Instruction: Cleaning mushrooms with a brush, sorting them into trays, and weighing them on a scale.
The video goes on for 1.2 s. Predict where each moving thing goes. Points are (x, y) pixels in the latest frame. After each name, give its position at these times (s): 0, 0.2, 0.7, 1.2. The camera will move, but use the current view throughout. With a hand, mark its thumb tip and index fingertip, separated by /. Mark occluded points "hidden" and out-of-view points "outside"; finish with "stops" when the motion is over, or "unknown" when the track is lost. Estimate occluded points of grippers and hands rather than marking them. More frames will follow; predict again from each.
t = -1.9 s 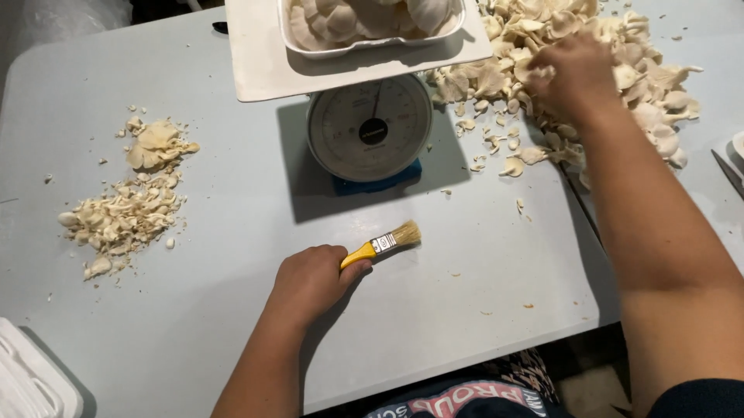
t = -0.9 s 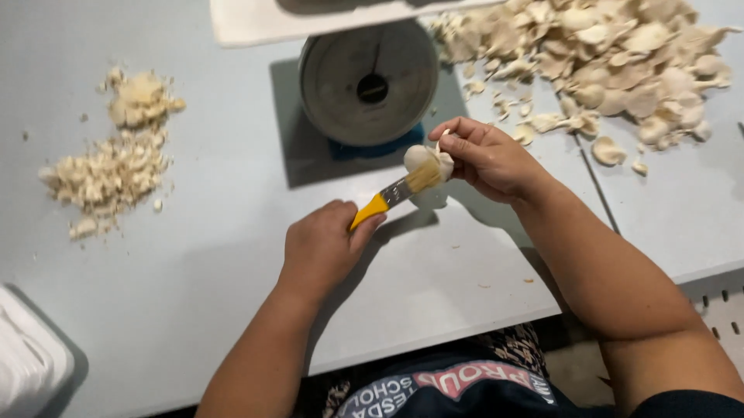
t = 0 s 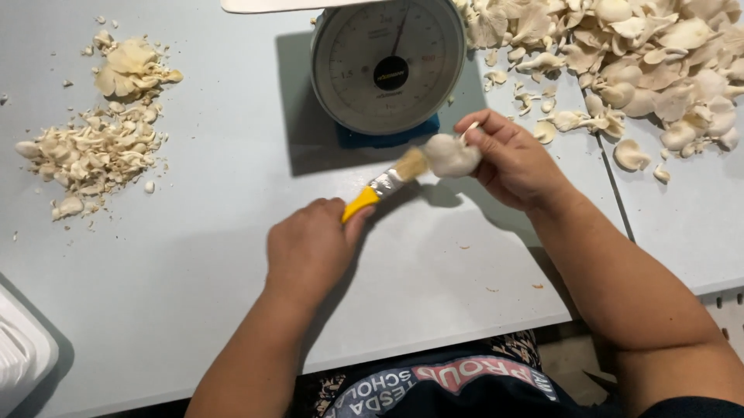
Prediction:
right hand: (470, 132)/(458, 126) (479, 127)/(467, 117) (477, 142)/(470, 134) (465, 161)/(461, 147)

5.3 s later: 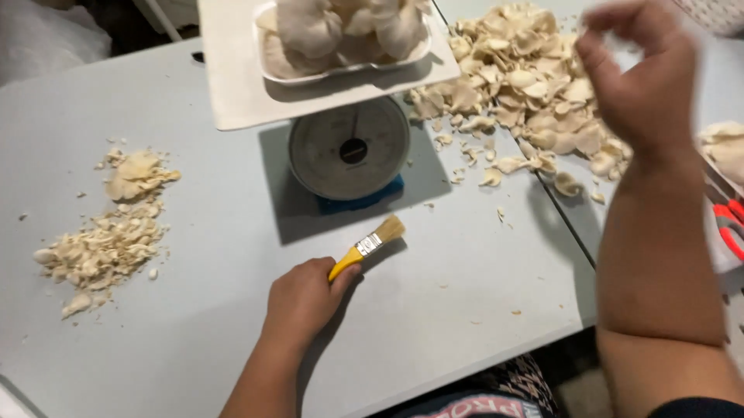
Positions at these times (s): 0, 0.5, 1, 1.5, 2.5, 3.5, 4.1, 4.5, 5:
yellow-handled brush with pale bristles: (360, 250) (357, 248) (368, 248) (362, 244) (350, 238) (363, 259) stops
small round white mushroom: (491, 176) (489, 179) (426, 192) (422, 190) (417, 206) (402, 182) (359, 46) (358, 46) (363, 54)
right hand: (575, 57)/(576, 47) (496, 182)/(489, 176) (436, 198)/(431, 189) (432, 191)/(425, 182) (427, 208)/(422, 196) (412, 186)/(404, 183) (375, 40)/(376, 48) (385, 56)/(379, 45) (373, 64)/(380, 60)

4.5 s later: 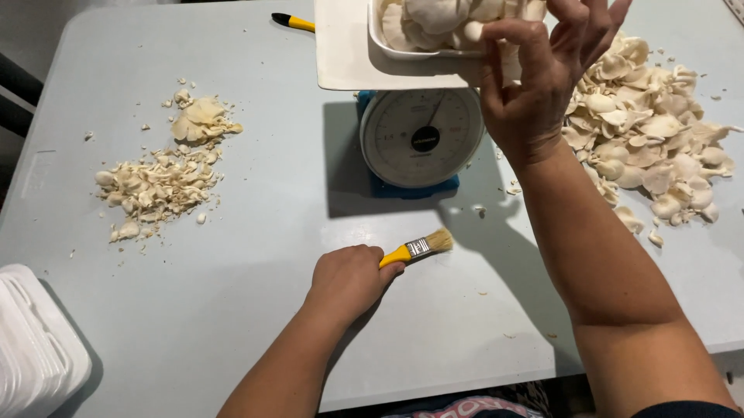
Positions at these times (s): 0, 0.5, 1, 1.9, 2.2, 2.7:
right hand: (494, 48)/(495, 35) (481, 54)/(489, 50) (487, 62)/(489, 52) (567, 40)/(566, 50) (545, 31)/(547, 44) (536, 38)/(541, 43)

